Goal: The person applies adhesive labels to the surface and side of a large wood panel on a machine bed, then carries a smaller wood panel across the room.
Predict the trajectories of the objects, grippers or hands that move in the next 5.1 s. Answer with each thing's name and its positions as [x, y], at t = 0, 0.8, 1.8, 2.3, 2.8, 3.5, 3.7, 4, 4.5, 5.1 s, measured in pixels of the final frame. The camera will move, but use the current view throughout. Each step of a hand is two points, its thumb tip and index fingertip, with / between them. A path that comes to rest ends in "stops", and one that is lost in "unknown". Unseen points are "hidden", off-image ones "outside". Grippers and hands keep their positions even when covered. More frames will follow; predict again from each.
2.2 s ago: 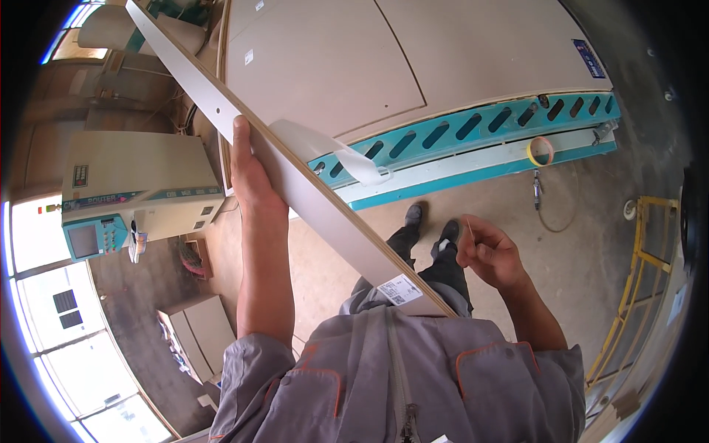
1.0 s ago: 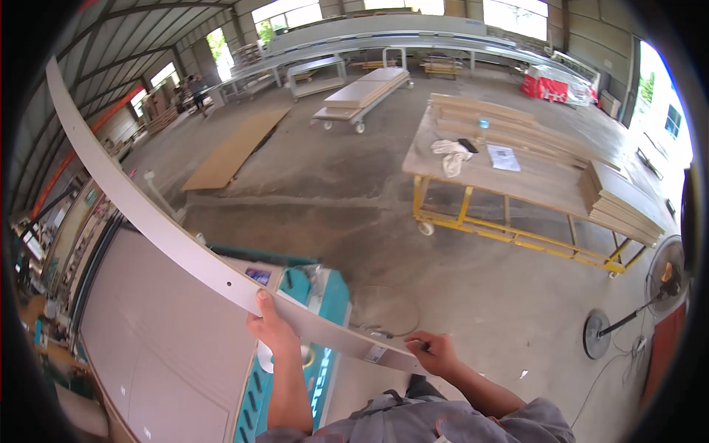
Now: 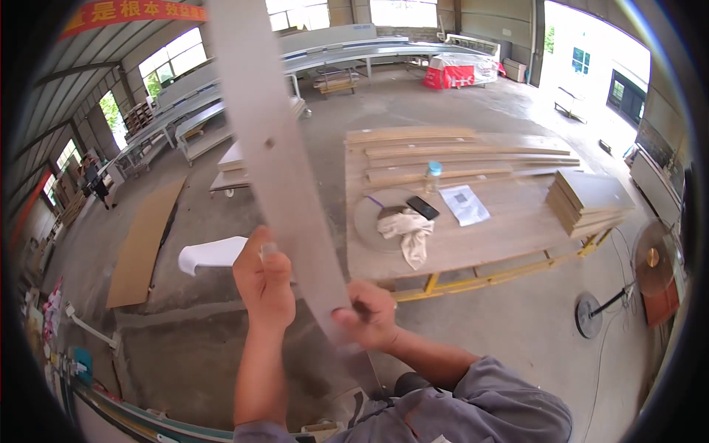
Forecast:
long narrow wood strip: [310, 255] [340, 167] [396, 153] [418, 148] [437, 144] [437, 144] [437, 144] [437, 144] [437, 144] hidden
white label backing paper strip: [211, 254] [189, 251] [276, 165] [303, 144] [329, 141] [336, 128] [327, 148] [304, 188] [284, 268] [398, 330]
small metal scraper blade: hidden hidden hidden [419, 150] [378, 182] [337, 139] [324, 161] [292, 195] [268, 278] hidden
left hand: [281, 248]/[275, 267] [240, 247]/[225, 234] [274, 158]/[273, 155] [302, 149]/[302, 147] [356, 149]/[354, 147] [358, 120]/[357, 124] [353, 134]/[355, 140] [297, 177]/[305, 197] [305, 256]/[306, 266] [443, 312]/[444, 314]
right hand: [333, 313]/[336, 301] [327, 131]/[325, 134] [399, 145]/[398, 148] [419, 147]/[415, 152] [376, 179]/[373, 185] [333, 133]/[337, 138] [322, 154]/[323, 160] [299, 189]/[299, 192] [277, 273]/[284, 274] [248, 416]/[254, 407]

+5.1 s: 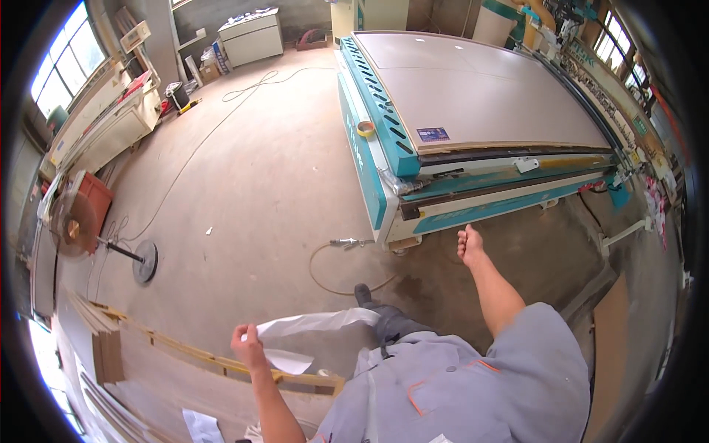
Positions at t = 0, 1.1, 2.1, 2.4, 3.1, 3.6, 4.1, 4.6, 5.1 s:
white label backing paper strip: [305, 324] [262, 104] [258, 38] [251, 41] [216, 38] [199, 38] [202, 28] hidden hidden
left hand: [249, 326]/[249, 325] [248, 78]/[246, 78] [247, 31]/[246, 28] [240, 26]/[237, 26] [204, 30]/[207, 31] [192, 29]/[196, 34] [191, 40]/[189, 43] [198, 13]/[201, 11] [204, 3]/[202, 6]
right hand: [467, 223]/[463, 235] [263, 79]/[262, 82] [249, 26]/[246, 29] [244, 31]/[243, 31] [204, 29]/[204, 31] [197, 32]/[197, 30] [206, 31]/[210, 27] [226, 51]/[229, 52] [215, 61]/[217, 63]

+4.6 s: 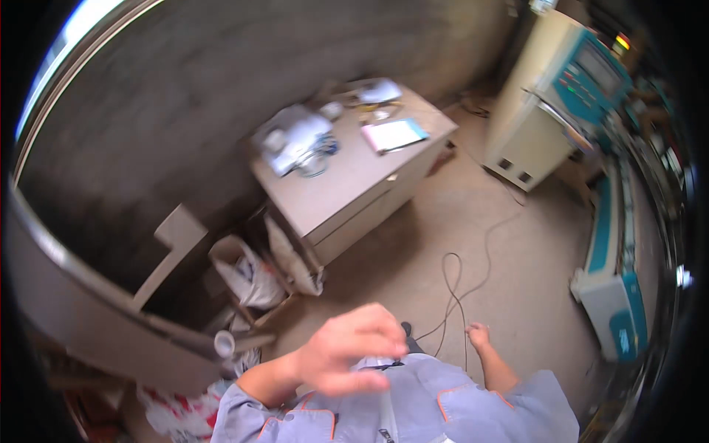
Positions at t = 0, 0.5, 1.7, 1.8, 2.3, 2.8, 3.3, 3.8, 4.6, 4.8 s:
left hand: [387, 387]/[408, 350] [638, 354]/[627, 369] [631, 223]/[632, 224] [627, 215]/[627, 216] [634, 202]/[634, 203] [638, 203]/[638, 205] [634, 207]/[632, 210] [633, 206]/[630, 207] [633, 194]/[632, 194] [636, 192]/[636, 191]
right hand: [466, 330]/[469, 325] [491, 376]/[492, 375] [594, 280]/[593, 281] [608, 269]/[607, 269] [630, 245]/[629, 246] [637, 220]/[636, 220] [637, 219]/[636, 222] [636, 218]/[637, 224] [639, 230]/[637, 230] [642, 229]/[639, 229]

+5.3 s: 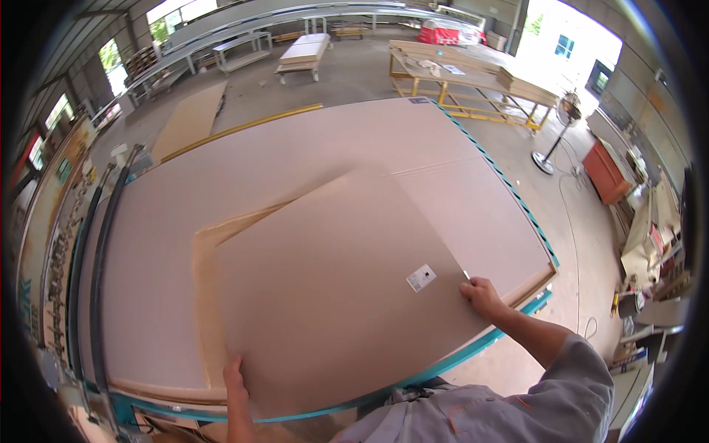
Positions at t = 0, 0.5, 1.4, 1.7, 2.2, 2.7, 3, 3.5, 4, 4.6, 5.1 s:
rectangular labeled wood panel: [338, 288] [436, 252] [471, 229] [470, 231] [467, 235] [464, 236] [462, 239] [459, 241] [473, 262] [463, 278] [495, 275]
rectangular labeled wood panel: [476, 216] [476, 216] hidden hidden hidden hidden [467, 241] [465, 244] [480, 265] hidden hidden
left hand: [238, 355]/[245, 354] [306, 324]/[307, 322] [408, 332]/[373, 321] [417, 350]/[390, 323] [411, 346]/[395, 320] [410, 346]/[388, 321] [405, 345]/[377, 325] [402, 320]/[372, 322] [412, 344]/[378, 346] [369, 317]/[363, 328] [388, 314]/[388, 315]
right hand: [465, 286]/[464, 294] [529, 270]/[525, 282] [531, 256]/[533, 252] [529, 250]/[534, 249] [529, 248]/[537, 245] [531, 248]/[538, 249] [530, 262]/[535, 264] [530, 261]/[529, 262] [541, 282]/[540, 282] [530, 257]/[530, 266] [559, 257]/[551, 263]

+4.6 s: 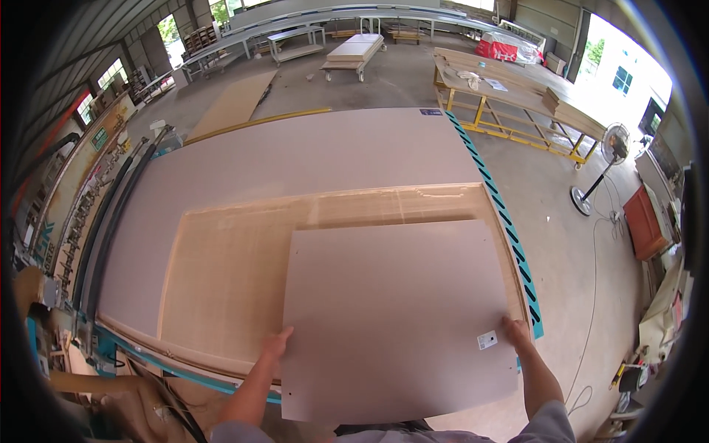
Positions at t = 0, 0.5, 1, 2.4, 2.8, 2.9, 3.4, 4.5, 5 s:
rectangular labeled wood panel: [397, 321] [425, 331] [599, 322] [582, 191] [534, 134] [528, 121] [463, 85] [380, 44] [386, 40]
left hand: [291, 327]/[291, 335] [298, 331]/[307, 332] [537, 335]/[532, 331] [566, 177]/[561, 186] [512, 129]/[509, 139] [502, 116]/[498, 126] [437, 98]/[435, 108] [357, 51]/[357, 58] [361, 40]/[362, 46]
right hand: [507, 317]/[506, 326] [540, 328]/[530, 331] [626, 388]/[621, 381] [620, 248]/[623, 248] [580, 160]/[573, 161] [575, 146]/[568, 147] [498, 81]/[497, 86] [409, 40]/[409, 45] [417, 41]/[416, 45]

